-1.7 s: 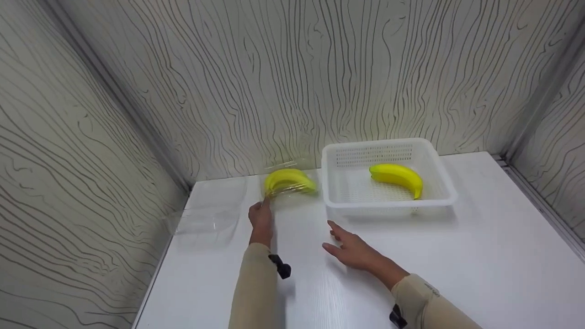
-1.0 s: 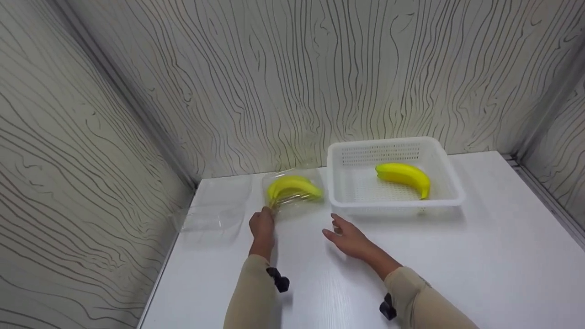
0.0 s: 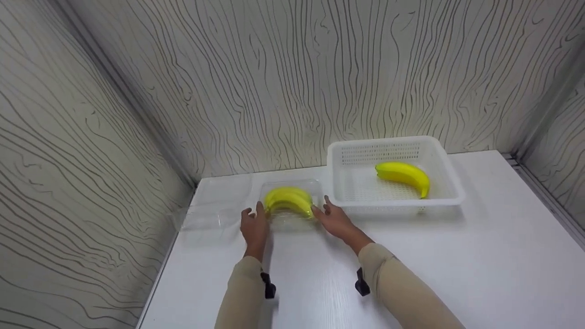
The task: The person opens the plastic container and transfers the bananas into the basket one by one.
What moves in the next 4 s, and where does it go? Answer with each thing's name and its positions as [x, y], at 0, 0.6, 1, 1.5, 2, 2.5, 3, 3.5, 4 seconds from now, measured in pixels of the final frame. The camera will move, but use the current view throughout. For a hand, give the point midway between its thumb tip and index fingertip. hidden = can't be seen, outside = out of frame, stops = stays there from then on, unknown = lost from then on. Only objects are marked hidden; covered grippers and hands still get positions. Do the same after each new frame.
clear plastic clamshell container with bananas: [290, 202] [290, 206] [295, 213] [302, 227] [309, 238] [314, 242] [317, 242] [320, 244] [329, 253]
left hand: [263, 214] [271, 214] [275, 221] [281, 232] [290, 240] [293, 242] [296, 242] [293, 241] [306, 263]
right hand: [326, 209] [325, 211] [330, 218] [338, 231] [347, 243] [350, 238] [351, 233] [354, 234] [363, 241]

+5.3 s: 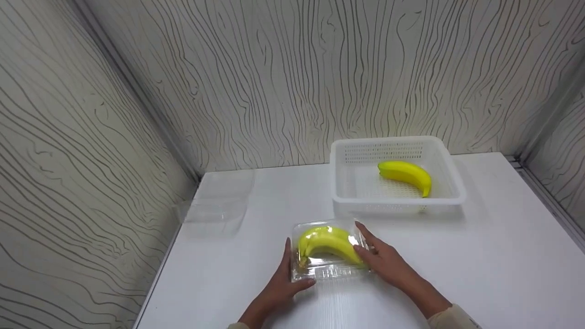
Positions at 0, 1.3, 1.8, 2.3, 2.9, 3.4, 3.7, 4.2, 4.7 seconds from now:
right hand: [363, 240] [363, 242] [363, 241] [362, 240] [350, 249] [339, 254] [335, 257] stops

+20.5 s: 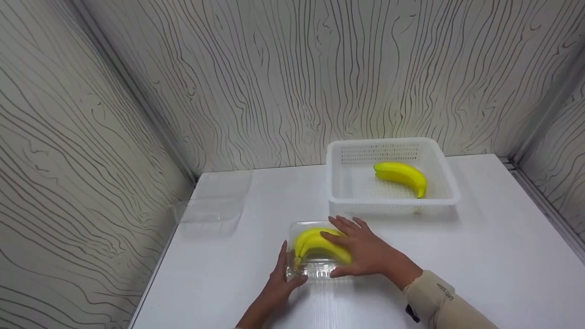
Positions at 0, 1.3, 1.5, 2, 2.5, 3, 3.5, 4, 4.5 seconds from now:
right hand: [332, 261] [331, 256] [331, 257] [330, 253] [331, 251] [333, 243] [338, 234] [347, 198] [351, 185]

